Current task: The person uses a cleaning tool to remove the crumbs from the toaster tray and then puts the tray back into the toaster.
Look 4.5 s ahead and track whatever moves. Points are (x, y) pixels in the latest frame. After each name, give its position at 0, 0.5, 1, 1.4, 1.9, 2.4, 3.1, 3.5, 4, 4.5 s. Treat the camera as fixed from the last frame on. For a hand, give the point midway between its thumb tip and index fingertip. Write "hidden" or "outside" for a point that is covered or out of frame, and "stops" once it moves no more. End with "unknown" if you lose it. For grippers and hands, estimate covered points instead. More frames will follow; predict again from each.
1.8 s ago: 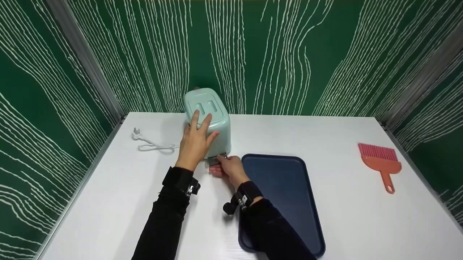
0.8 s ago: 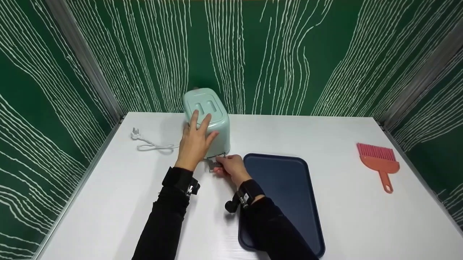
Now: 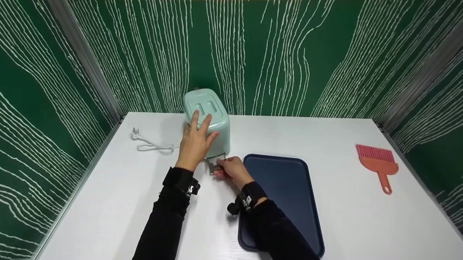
metal toaster crumb tray: (215, 164) (216, 165) (216, 166) (217, 167) (218, 168) (219, 169) (219, 170) (220, 171) stops
right hand: (227, 161) (227, 164) (228, 165) (229, 167) (230, 169) (231, 171) (232, 174) (232, 176) (234, 179) (235, 182)

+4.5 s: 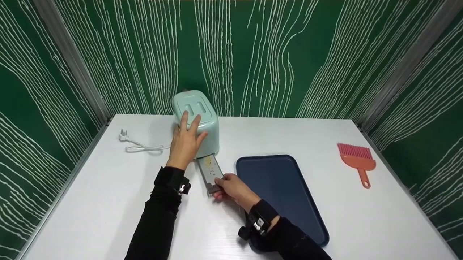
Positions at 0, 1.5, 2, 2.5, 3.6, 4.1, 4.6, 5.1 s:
metal toaster crumb tray: (211, 173) (214, 177) (222, 172) (235, 165) (258, 150) stops
left hand: (213, 123) (213, 122) (213, 122) (213, 122) (241, 143) (255, 153) (267, 161) (270, 163)
right hand: (224, 180) (229, 187) (237, 185) (249, 176) (272, 164) (272, 162) (271, 163) (268, 167)

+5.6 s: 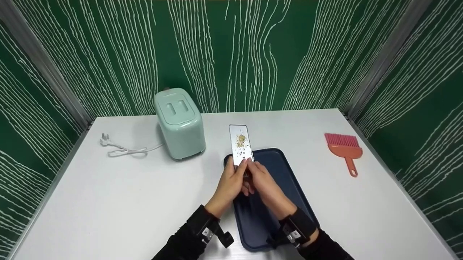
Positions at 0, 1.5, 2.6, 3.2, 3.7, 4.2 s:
right hand: (255, 163) (272, 156) (351, 133) (354, 155) (354, 161) (356, 161)

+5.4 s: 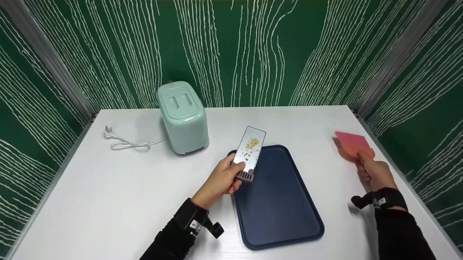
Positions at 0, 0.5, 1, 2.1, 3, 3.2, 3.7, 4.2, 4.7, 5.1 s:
metal toaster crumb tray: (250, 152) (250, 153) (249, 154) (249, 163) (251, 175) (247, 179) (237, 190) stops
orange hand brush with pink bristles: (355, 148) (355, 144) (351, 143) (336, 140) (300, 150) (288, 157) (272, 167) stops
left hand: (255, 160) (254, 161) (253, 162) (250, 169) (251, 177) (249, 180) (255, 181) (252, 180) (249, 180) (245, 180)
right hand: (364, 156) (363, 154) (361, 156) (347, 158) (319, 169) (307, 174) (294, 183) stops

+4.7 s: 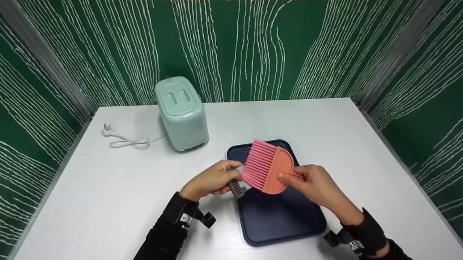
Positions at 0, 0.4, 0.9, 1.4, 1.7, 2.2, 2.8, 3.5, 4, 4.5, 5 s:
metal toaster crumb tray: (239, 186) (240, 184) (243, 181) (246, 178) (248, 178) (250, 178) (252, 178) (254, 178) (254, 176) (252, 180) (253, 180)
orange hand brush with pink bristles: (271, 168) (272, 169) (276, 170) (280, 169) (283, 169) (287, 168) (293, 167) (297, 165) (302, 156) (285, 159) (287, 158)
right hand: (294, 181) (296, 181) (303, 182) (310, 182) (311, 182) (316, 181) (321, 181) (326, 180) (329, 175) (314, 177) (315, 176)

